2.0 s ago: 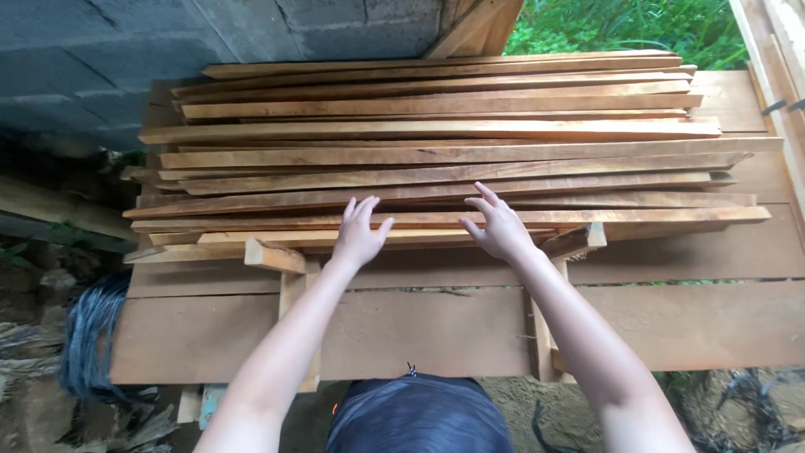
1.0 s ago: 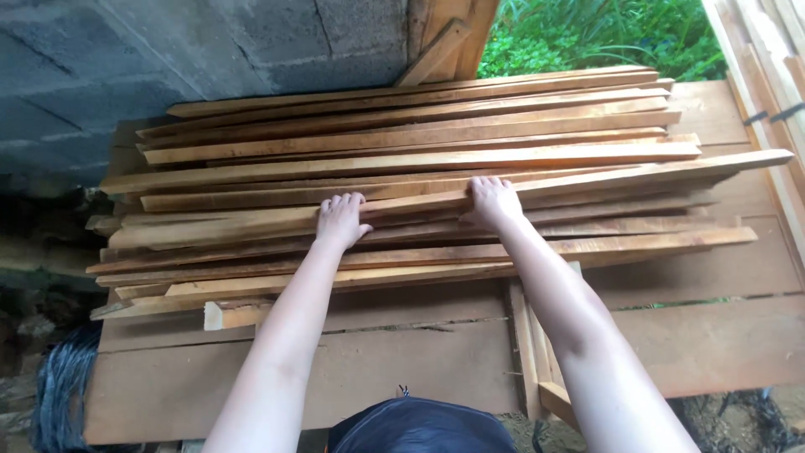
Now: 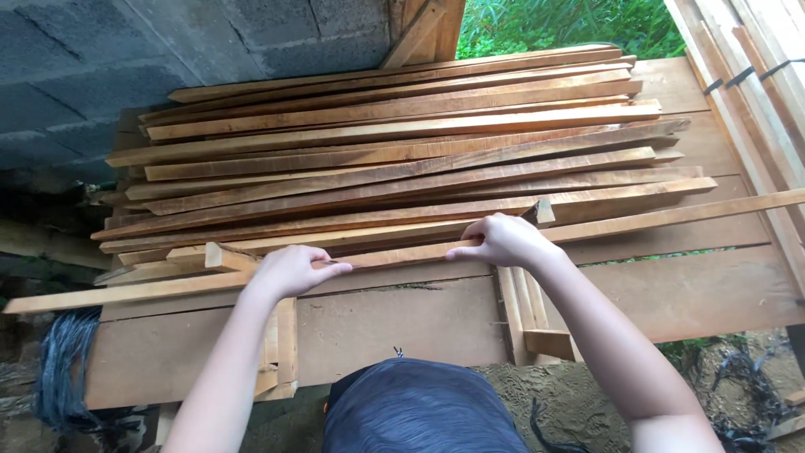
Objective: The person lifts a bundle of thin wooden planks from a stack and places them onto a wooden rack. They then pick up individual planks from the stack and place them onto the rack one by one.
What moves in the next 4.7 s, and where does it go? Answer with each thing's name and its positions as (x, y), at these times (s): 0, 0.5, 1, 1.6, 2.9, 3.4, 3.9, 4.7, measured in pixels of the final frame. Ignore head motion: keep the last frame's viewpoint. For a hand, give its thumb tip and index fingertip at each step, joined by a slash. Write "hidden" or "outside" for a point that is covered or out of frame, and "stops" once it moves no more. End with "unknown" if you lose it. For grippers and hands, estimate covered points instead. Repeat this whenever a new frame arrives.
pale square-ended wooden plank: (409, 254) (413, 260) (412, 275) (413, 331) (398, 348) (397, 347) (404, 344) (404, 344)
left hand: (347, 267)/(329, 276) (356, 281)/(342, 269) (349, 293)/(343, 274) (350, 348)/(340, 329) (372, 352)/(358, 338) (372, 353)/(358, 350) (366, 263)/(366, 260) (343, 205)/(328, 180)
right hand: (449, 260)/(463, 249) (438, 271)/(445, 253) (425, 282)/(432, 264) (426, 341)/(432, 322) (409, 358)/(421, 339) (409, 357)/(421, 338) (420, 248)/(430, 237) (442, 198)/(446, 159)

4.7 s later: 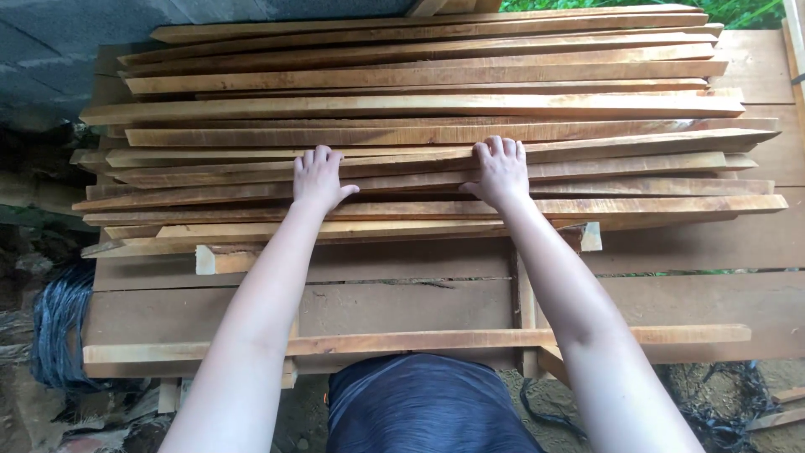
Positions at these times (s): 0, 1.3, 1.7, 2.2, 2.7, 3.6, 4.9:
wooden plank with grey pointed tip: (447, 159) (408, 312) (422, 285) (419, 293) (417, 325) (420, 333) (425, 341)
left hand: (354, 191)/(338, 160) (372, 325)/(368, 300) (369, 289)/(369, 277) (367, 301)/(366, 284) (371, 334)/(363, 313) (388, 360)/(392, 341) (380, 362)/(376, 324)
right hand: (468, 191)/(479, 147) (474, 327)/(472, 299) (449, 298)/(448, 276) (449, 306)/(449, 284) (436, 333)/(445, 315) (425, 337)/(433, 322) (423, 353)/(430, 333)

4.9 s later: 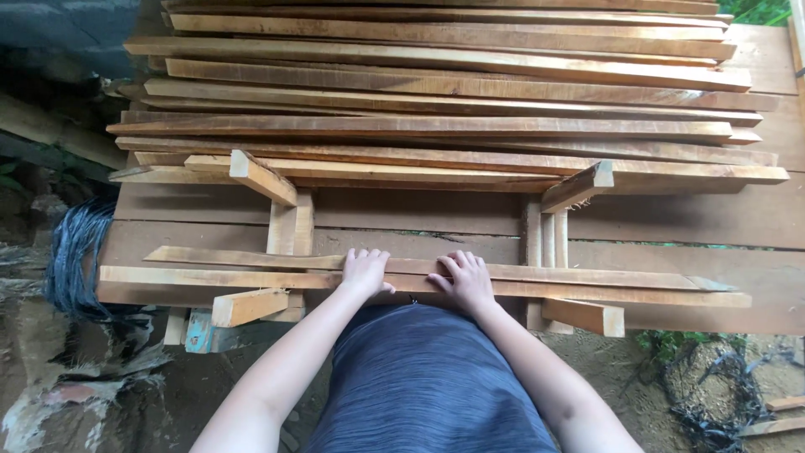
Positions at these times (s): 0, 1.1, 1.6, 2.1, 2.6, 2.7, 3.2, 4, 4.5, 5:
tapered brown plank with dark bark edge: (421, 126) (421, 126) (421, 126) (421, 126) (421, 126) (421, 126) (426, 130) (399, 214) (399, 215) (412, 214)
left hand: (389, 290)/(387, 256) (374, 295)/(386, 254) (380, 297)/(384, 255) (385, 301)/(385, 256) (403, 273)/(391, 259) (407, 241)/(404, 227) (385, 147)/(387, 123) (372, 231)/(377, 203) (374, 228)/(377, 207) (408, 282)/(412, 266)
right hand: (432, 277)/(439, 260) (444, 290)/(435, 257) (440, 296)/(435, 258) (425, 296)/(434, 261) (438, 245)/(444, 235) (444, 209)/(450, 200) (473, 144)/(480, 119) (483, 231)/(488, 204) (456, 226)/(460, 207) (420, 222)/(424, 202)

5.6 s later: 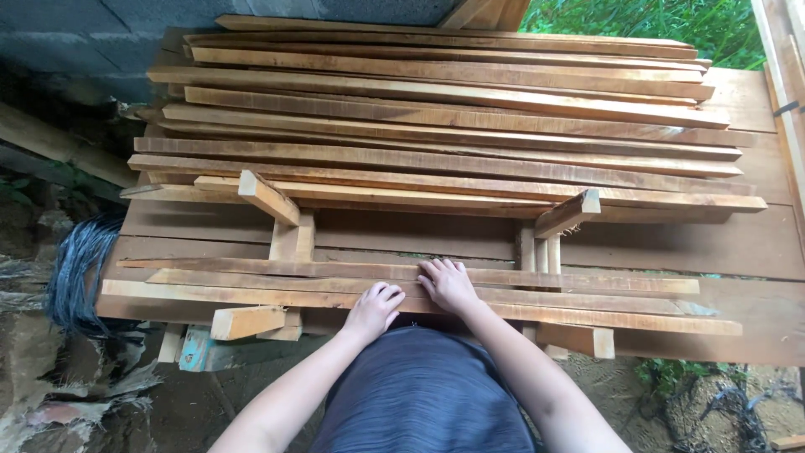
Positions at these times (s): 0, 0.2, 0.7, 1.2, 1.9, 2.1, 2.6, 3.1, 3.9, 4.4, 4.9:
pale square-ended wooden plank: (418, 305) (418, 305) (418, 305) (418, 305) (418, 305) (418, 305) (418, 305) (418, 305) (417, 308) (412, 283) (421, 299)
wooden plank with grey pointed tip: (428, 291) (428, 291) (428, 291) (428, 291) (428, 291) (428, 291) (428, 291) (428, 291) (427, 293) (423, 269) (428, 288)
left hand: (396, 314)/(402, 297) (396, 315)/(402, 296) (396, 314)/(403, 296) (396, 314)/(401, 297) (395, 315)/(401, 298) (395, 315)/(401, 298) (395, 316)/(400, 298) (395, 316)/(402, 297) (387, 310)/(400, 293) (377, 292)/(388, 256) (382, 313)/(383, 283)
right hand: (421, 280)/(420, 265) (419, 283)/(421, 269) (423, 282)/(428, 268) (420, 282)/(429, 267) (419, 282)/(425, 264) (424, 278)/(424, 266) (420, 284)/(427, 270) (425, 266)/(430, 252) (450, 319)/(443, 284) (462, 294)/(455, 260) (446, 315)/(446, 288)

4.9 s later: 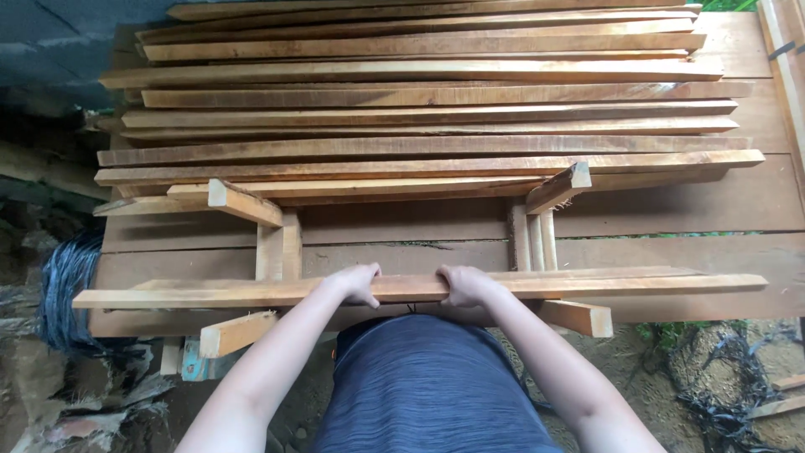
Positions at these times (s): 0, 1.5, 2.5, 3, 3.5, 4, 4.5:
pale square-ended wooden plank: (415, 292) (413, 250) (417, 251) (422, 271) stops
wooden plank with grey pointed tip: (421, 281) (430, 234) stops
left hand: (376, 310)/(376, 279) (386, 304)/(376, 287) (380, 264)/(368, 239) (383, 284)/(372, 266) (391, 315)/(391, 292) stops
right hand: (442, 306)/(441, 278) (428, 307)/(440, 291) (452, 264)/(460, 243) (457, 275)/(467, 263) (424, 283)/(435, 267) (416, 283)/(421, 263) (414, 283)/(425, 269)

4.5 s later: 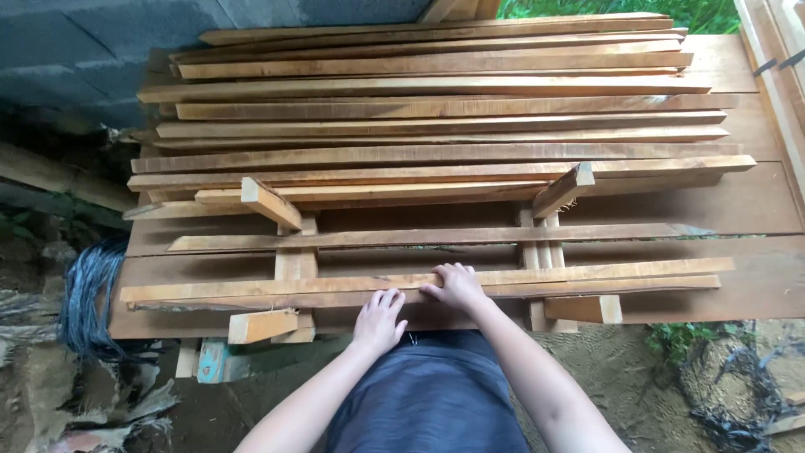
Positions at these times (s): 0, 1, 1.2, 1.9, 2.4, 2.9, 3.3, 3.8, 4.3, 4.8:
wooden plank with grey pointed tip: (440, 235) (440, 235) (440, 235) (440, 235) (440, 235) (440, 235) (440, 235) (440, 235) (440, 235) (445, 266)
right hand: (424, 287)/(434, 274) (421, 288)/(433, 276) (422, 288)/(433, 276) (424, 288)/(436, 277) (421, 282)/(426, 263) (414, 289)/(432, 283) (416, 291)/(434, 281) (420, 286)/(425, 271) (419, 272)/(425, 258) (420, 283)/(427, 259)

